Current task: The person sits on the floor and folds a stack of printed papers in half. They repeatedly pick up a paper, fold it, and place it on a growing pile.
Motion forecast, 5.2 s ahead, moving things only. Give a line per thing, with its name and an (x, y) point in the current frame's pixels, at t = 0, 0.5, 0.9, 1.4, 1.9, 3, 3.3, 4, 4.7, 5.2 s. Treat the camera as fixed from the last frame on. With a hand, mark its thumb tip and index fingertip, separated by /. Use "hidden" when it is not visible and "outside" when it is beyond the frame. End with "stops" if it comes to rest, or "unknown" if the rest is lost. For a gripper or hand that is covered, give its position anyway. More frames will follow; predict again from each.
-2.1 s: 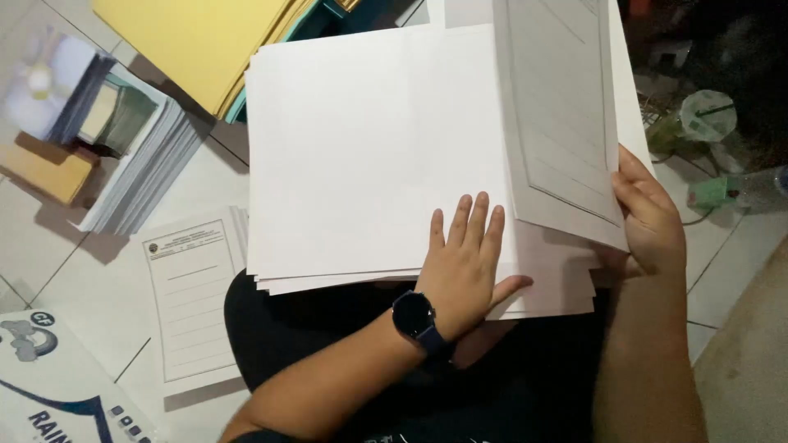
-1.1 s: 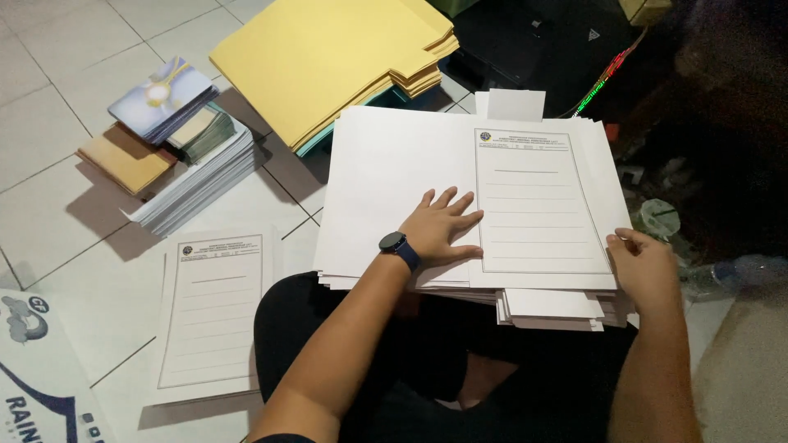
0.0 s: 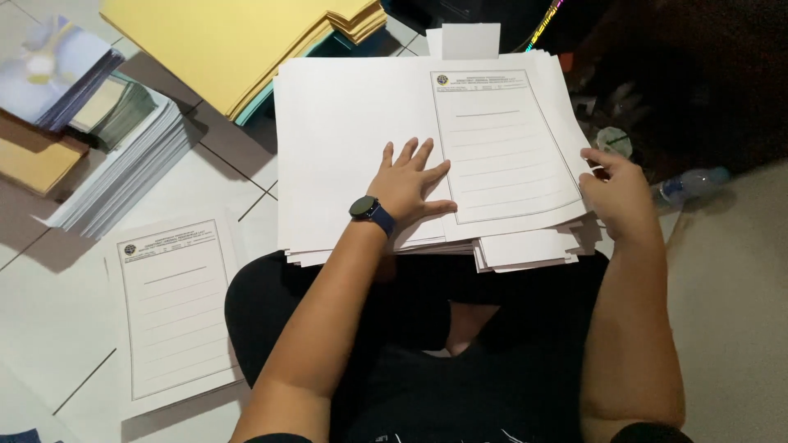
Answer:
white printed paper folder: (502, 148) (504, 146) (499, 148) (497, 135) (498, 140) (497, 141) (448, 148) (455, 154) (441, 150) (440, 155)
left hand: (455, 208)/(449, 166) (455, 209)/(449, 168) (455, 210)/(449, 168) (525, 152)/(468, 171) (521, 156)/(461, 170) (489, 150)/(450, 161) (370, 132)/(390, 124) (447, 149)/(445, 124) (447, 154)/(441, 124) (448, 152)/(438, 122)
right hand: (592, 179)/(582, 151) (592, 190)/(590, 184) (591, 190)/(587, 172) (518, 226)/(513, 192) (515, 212)/(517, 179) (506, 186)/(500, 143) (479, 225)/(465, 216) (473, 212)/(459, 186) (538, 163)/(548, 131) (520, 114)/(526, 84)

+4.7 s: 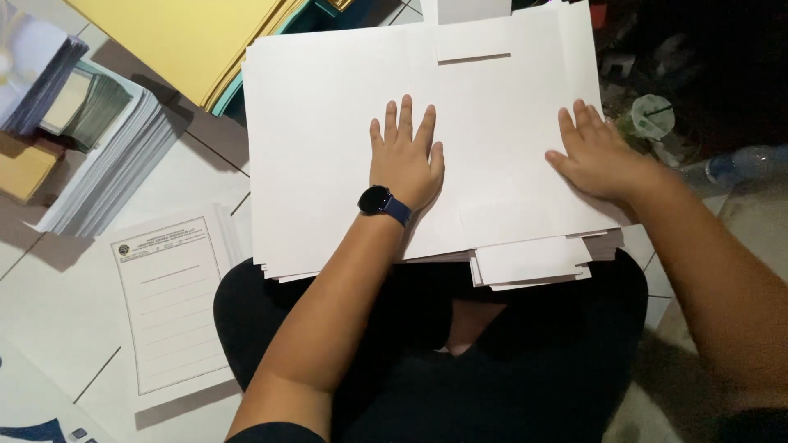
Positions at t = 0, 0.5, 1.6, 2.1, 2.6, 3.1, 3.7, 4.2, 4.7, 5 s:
white printed paper folder: (433, 138) (434, 143) (440, 137) (454, 143) (452, 135) (445, 130) (434, 147) (434, 136) stops
left hand: (438, 145)/(431, 108) (439, 144)/(428, 106) (440, 143)/(414, 104) (440, 141)/(416, 101) (435, 140)/(417, 102) (496, 195)/(499, 162) (481, 37)/(472, 19) (445, 95)/(432, 61) (404, 274)/(392, 210) (360, 276)/(338, 246)
right hand: (548, 152)/(563, 109) (528, 90)/(539, 50) (460, 157)/(484, 98) (441, 64)/(452, 19) (536, 88)/(562, 52) (488, 232)/(513, 184) (503, 224)/(518, 180) (504, 222)/(518, 181) (429, 247)/(422, 213) (389, 249)/(411, 207)

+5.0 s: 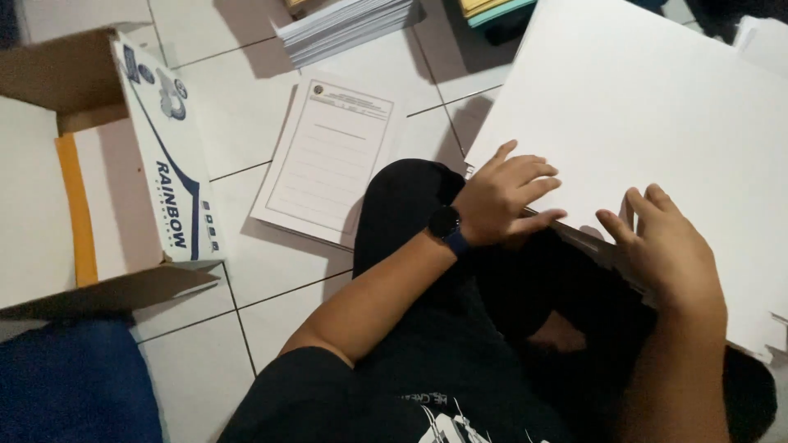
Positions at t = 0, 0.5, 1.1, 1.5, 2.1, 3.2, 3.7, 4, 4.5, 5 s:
white printed paper folder: (330, 160) (340, 153) (355, 125) (516, 101) (754, 181) (772, 176) (692, 145) (669, 146) (660, 146) (656, 152)
left hand: (564, 219)/(558, 184) (296, 192)/(270, 191) (280, 155)/(279, 151) (381, 157)/(381, 141) (672, 172)/(677, 134) (663, 196)/(675, 137) (626, 117)/(672, 89) (703, 125)/(742, 91) (644, 122)/(662, 87) (637, 117)/(652, 82)
right hand: (594, 215)/(625, 195) (333, 259)/(332, 222) (326, 225)/(335, 194) (596, 210)/(660, 177) outside outside (654, 201)/(651, 179) (627, 216)/(648, 178) (636, 155)/(671, 122) (664, 81)/(695, 54)

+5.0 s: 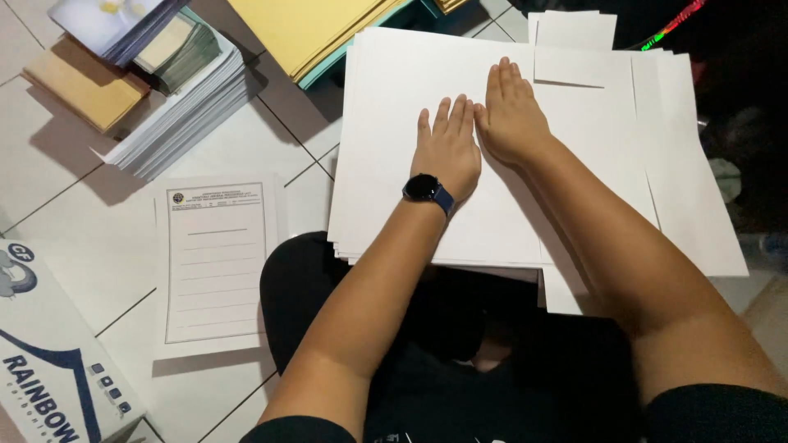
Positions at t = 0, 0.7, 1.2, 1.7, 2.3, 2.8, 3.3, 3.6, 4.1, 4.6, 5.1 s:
white printed paper folder: (507, 154) (507, 142) (512, 146) (511, 148) (487, 161) (508, 151) (520, 154) (526, 155) (518, 151) (521, 148) (503, 160)
left hand: (470, 140)/(471, 103) (517, 156)/(502, 115) (522, 153)/(507, 114) (521, 154)/(505, 116) (526, 154)/(509, 115) (524, 153)/(508, 115) (517, 153)/(506, 115) (516, 153)/(506, 114) (521, 147)/(508, 112) (552, 236)/(554, 198) (575, 84)/(570, 50)
right hand: (477, 102)/(495, 67) (593, 241)/(612, 268) (532, 240)/(546, 202) (627, 225)/(665, 190) (616, 101)/(646, 68) (556, 220)/(603, 183) (523, 96)/(557, 76) (539, 58)/(558, 33) (627, 145)/(667, 116) (614, 233)/(662, 202) (607, 231)/(654, 197)

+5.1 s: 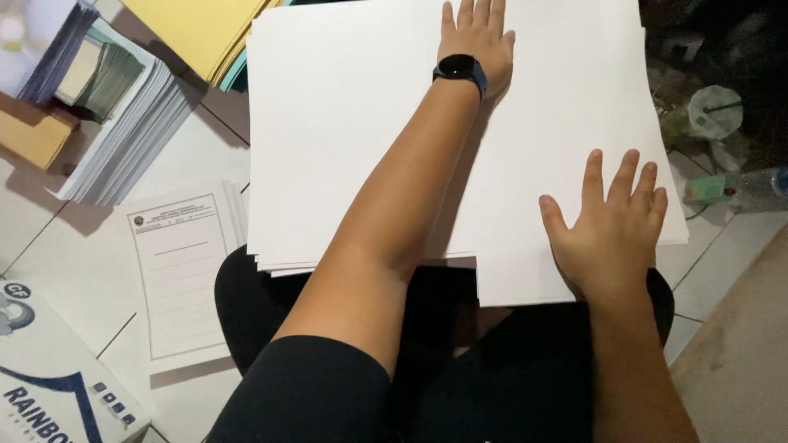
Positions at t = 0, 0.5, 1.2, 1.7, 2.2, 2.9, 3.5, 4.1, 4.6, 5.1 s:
white printed paper folder: (453, 129) (449, 124) (352, 169) stops
white printed paper folder: (185, 277) (185, 277) (185, 283) (193, 266) (197, 263) (178, 276) (182, 280) (180, 278) (111, 287) (504, 133)
left hand: (509, 31)/outside (486, 52)/(466, 5) (182, 312)/(149, 311) (192, 324)/(149, 336) (159, 325)/(147, 330) (138, 340)/(128, 340) (136, 340)/(131, 331) (139, 328)/(139, 322) (62, 390)/(55, 378) (308, 236)/(328, 234)
right hand: (548, 202)/(601, 153) (552, 198)/(601, 154) (230, 358)/(216, 312) (230, 353)/(229, 321) (232, 349)/(230, 317) (219, 354)/(214, 332) (233, 354)/(217, 329) (217, 363)/(220, 328) (184, 370)/(177, 328) (598, 223)/(646, 160)

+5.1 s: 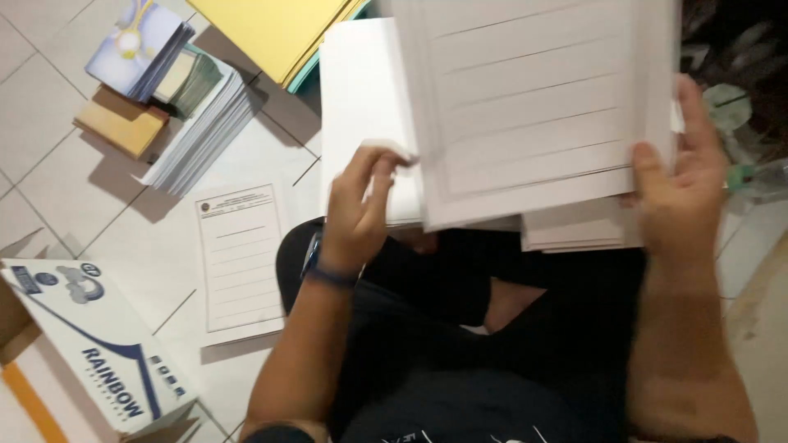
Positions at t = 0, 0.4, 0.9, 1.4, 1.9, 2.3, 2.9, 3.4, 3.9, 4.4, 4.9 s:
white printed paper folder: (542, 92) (568, 105) (566, 105) (561, 104) (557, 102) (543, 93) (467, 120) (486, 117) (485, 110) (488, 119) (494, 116)
left hand: (387, 165)/(399, 170) (491, 152)/(476, 106) (494, 152)/(483, 107) (492, 156)/(482, 108) (494, 159)/(483, 112) (494, 155)/(482, 109) (281, 110)/(320, 50) (464, 130)/(458, 96) (456, 131)/(447, 95) (497, 138)/(472, 101) (494, 133)/(475, 98)
right hand: (628, 148)/(664, 87) (657, 166)/(671, 132) (658, 168)/(672, 138) (661, 169)/(677, 135) (673, 146)/(676, 127) (689, 85)/(620, 71) (477, 193)/(465, 178) (492, 192)/(474, 155) (444, 52)/(453, 16) (526, 188)/(530, 165) (553, 212)/(568, 224)

